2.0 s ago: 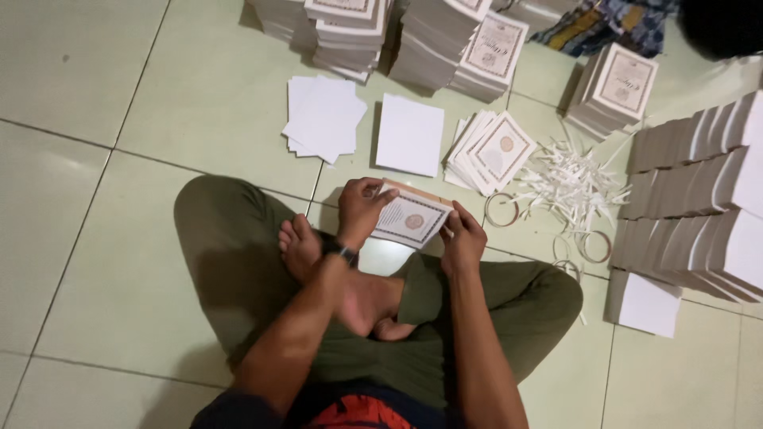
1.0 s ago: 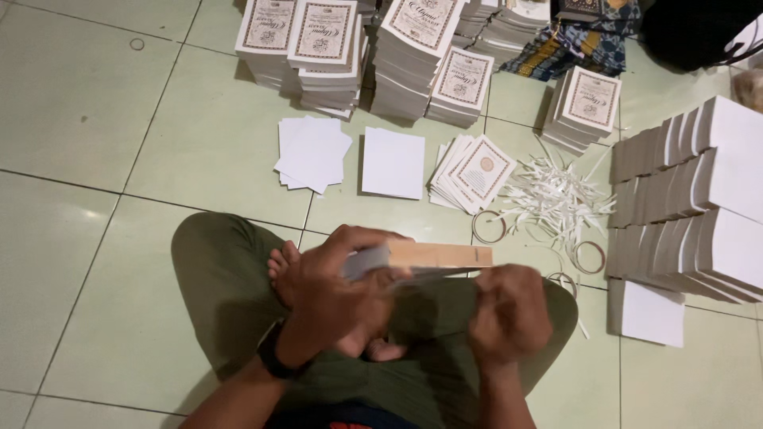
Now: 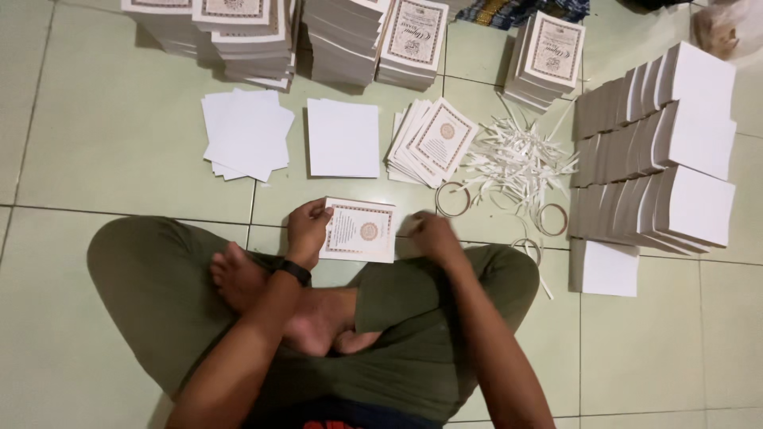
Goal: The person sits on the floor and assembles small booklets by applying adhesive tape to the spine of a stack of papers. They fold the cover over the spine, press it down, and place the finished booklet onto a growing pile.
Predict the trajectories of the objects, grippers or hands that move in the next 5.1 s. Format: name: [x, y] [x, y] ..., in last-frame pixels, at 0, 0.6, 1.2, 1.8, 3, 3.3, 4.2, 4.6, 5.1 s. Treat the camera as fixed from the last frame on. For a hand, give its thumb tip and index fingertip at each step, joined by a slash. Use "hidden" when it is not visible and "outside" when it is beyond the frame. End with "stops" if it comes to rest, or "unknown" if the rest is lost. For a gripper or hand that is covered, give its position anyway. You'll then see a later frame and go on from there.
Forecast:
thin roll of double-sided tape: [452, 199] [401, 219] [350, 297] [365, 286] [394, 220] stops
left hand: [333, 210]/[327, 200] [356, 240]/[363, 217] [316, 276]/[336, 266] [356, 303]/[353, 292] [320, 199]/[321, 201] stops
right hand: [414, 234]/[414, 220] [408, 235]/[413, 230] [378, 305]/[380, 286] [387, 303]/[401, 274] [392, 208]/[397, 209] stops

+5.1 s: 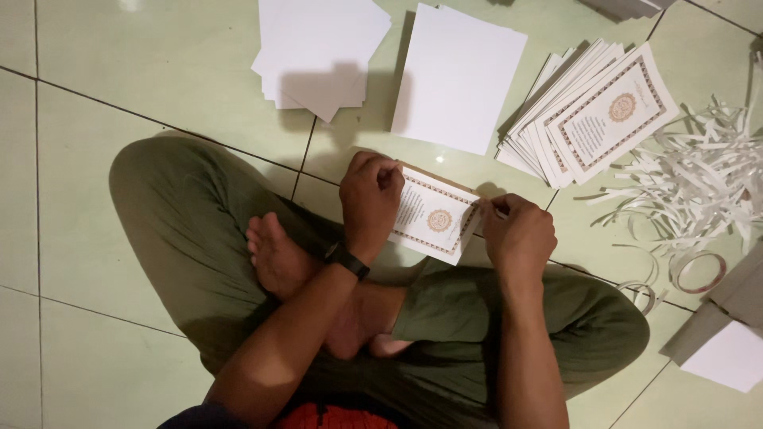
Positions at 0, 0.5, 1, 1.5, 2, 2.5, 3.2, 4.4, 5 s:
booklet with ornate border and brown spine: [432, 214] [432, 214] [432, 214] [432, 214] [432, 214] [432, 214] [432, 214] [435, 230] [434, 222]
thin roll of double-sided tape: [482, 224] [481, 224] [496, 236] [497, 231] [495, 227] [496, 279] [441, 386] [549, 239] [545, 238]
left hand: [394, 165]/[394, 164] [398, 166]/[375, 164] [471, 239]/[475, 189] [466, 235]/[491, 197] [468, 233]/[493, 197] [476, 294]/[493, 262] outside [436, 206]/[443, 192] [458, 185]/[459, 177]
right hand: [487, 205]/[493, 207] [486, 208]/[492, 214] [496, 205]/[502, 199] [498, 205]/[502, 198] [497, 201]/[501, 199] [552, 281]/[545, 269] [488, 424]/[471, 410] [476, 249]/[533, 230] [465, 256]/[486, 245]

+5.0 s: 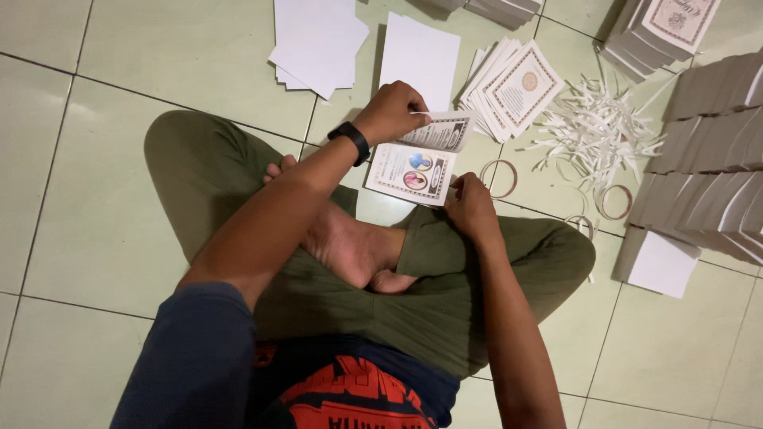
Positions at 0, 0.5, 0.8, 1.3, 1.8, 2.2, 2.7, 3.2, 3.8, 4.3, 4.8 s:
left hand: [428, 120]/[428, 119] [424, 153]/[407, 162] [389, 161]/[373, 146] [373, 152]/[375, 135] [381, 136]/[375, 120] [388, 120]/[380, 123] [383, 119]/[381, 125] [381, 137]/[385, 133] [378, 135]/[381, 134] [373, 135]/[379, 132] [374, 115]/[383, 98]
right hand: [440, 201]/[455, 190] [439, 189]/[454, 197] [442, 173]/[464, 161] [408, 116]/[412, 68] [418, 107]/[413, 93] [399, 132]/[427, 127] [447, 152]/[459, 153] [394, 127]/[394, 124] [390, 126]/[396, 133] [390, 127]/[392, 127] [597, 138]/[580, 149]

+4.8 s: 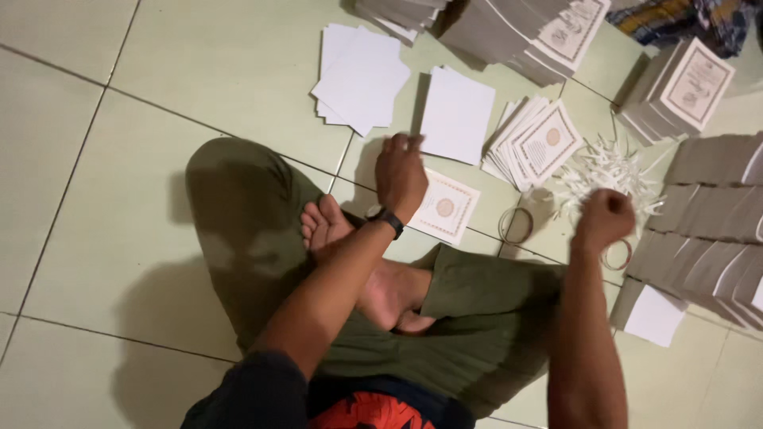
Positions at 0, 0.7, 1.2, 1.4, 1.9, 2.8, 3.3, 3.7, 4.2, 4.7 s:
folded white sheet with gold print inside: [458, 116] [468, 111] [471, 223] [478, 226] [513, 239] [447, 269] [449, 216] [443, 210] [450, 197] [452, 193]
white tape backing strip: [584, 193] [569, 199] hidden hidden hidden hidden [529, 177] stops
left hand: [414, 154]/[423, 138] [450, 141]/[464, 126] [432, 237]/[409, 223] [431, 237]/[407, 222] [459, 236]/[442, 203] [422, 249]/[413, 222] [426, 181]/[424, 177] [427, 170]/[424, 172] [417, 170]/[413, 168] [419, 165]/[413, 161]
right hand: [618, 195]/[601, 204] [600, 203]/[603, 204] [497, 260]/[529, 227] [504, 284]/[549, 248] [524, 317]/[565, 286] [438, 309]/[449, 310] [484, 225]/[494, 223] [465, 224]/[466, 222] [478, 204]/[486, 198] [478, 204]/[487, 198]

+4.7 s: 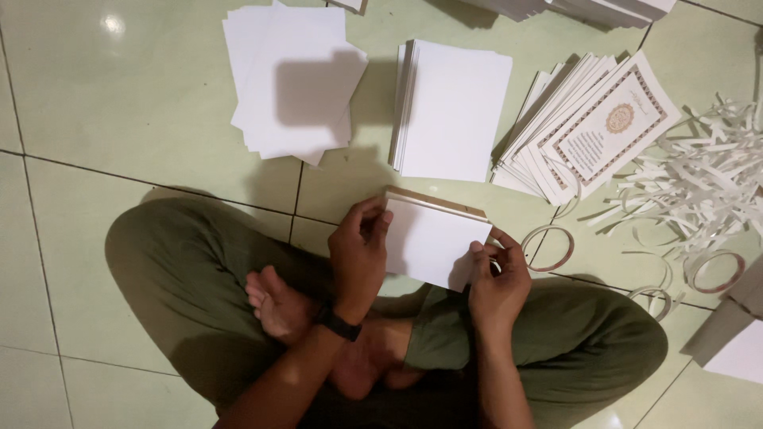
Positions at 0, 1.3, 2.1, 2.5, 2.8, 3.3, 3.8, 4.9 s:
booklet with ornate border and brown spine: [435, 214] [435, 214] [435, 214] [435, 214] [435, 214] [435, 214] [435, 214] [471, 259]
folded white sheet with gold print inside: [434, 243] [431, 239] [432, 241] [430, 245] [429, 244] [416, 245] [421, 249] [469, 283]
left hand: [386, 212]/[381, 200] [385, 207]/[382, 191] [385, 207]/[382, 192] [384, 208]/[381, 195] [384, 208]/[379, 193] [414, 202]/[385, 197] [400, 203]/[386, 206] [443, 257]/[462, 243]
right hand: [479, 245]/[494, 231] [475, 243]/[490, 230] [476, 244]/[488, 230] [477, 242]/[488, 229] [472, 239]/[496, 224] [427, 197]/[499, 210] [471, 209]/[480, 215] [491, 275]/[492, 256]

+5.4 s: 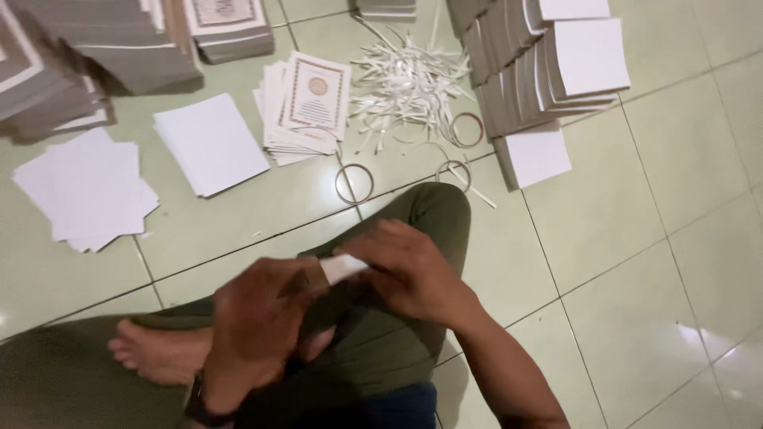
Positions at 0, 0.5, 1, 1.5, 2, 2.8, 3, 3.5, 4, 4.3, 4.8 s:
booklet with ornate border and brown spine: [334, 276] [452, 255] [543, 198] [545, 165] [542, 155] stops
folded white sheet with gold print inside: [339, 276] [457, 258] [546, 198] [547, 164] [544, 154] stops
booklet with ornate border and brown spine: [224, 12] [224, 12] [224, 12] [224, 12] [224, 12] outside [243, 1] [267, 227] [250, 353] [245, 368] [238, 380]
left hand: [336, 272]/[310, 323] [436, 260]/[424, 237] [437, 272]/[439, 270] [387, 261]/[388, 262] [292, 224]/[268, 260] [271, 210]/[263, 263] [274, 213]/[265, 267] [293, 284]/[262, 243] [254, 363]/[223, 294] [254, 386]/[220, 306] [253, 405]/[214, 322]
right hand: [354, 265]/[340, 252] [478, 274]/[472, 198] [557, 198]/[555, 195] [541, 170]/[542, 191] [421, 108]/[435, 87] outside [266, 17]/[275, 22] [297, 243]/[305, 231] [229, 335]/[215, 329] [223, 346]/[213, 342] [228, 366]/[218, 358]

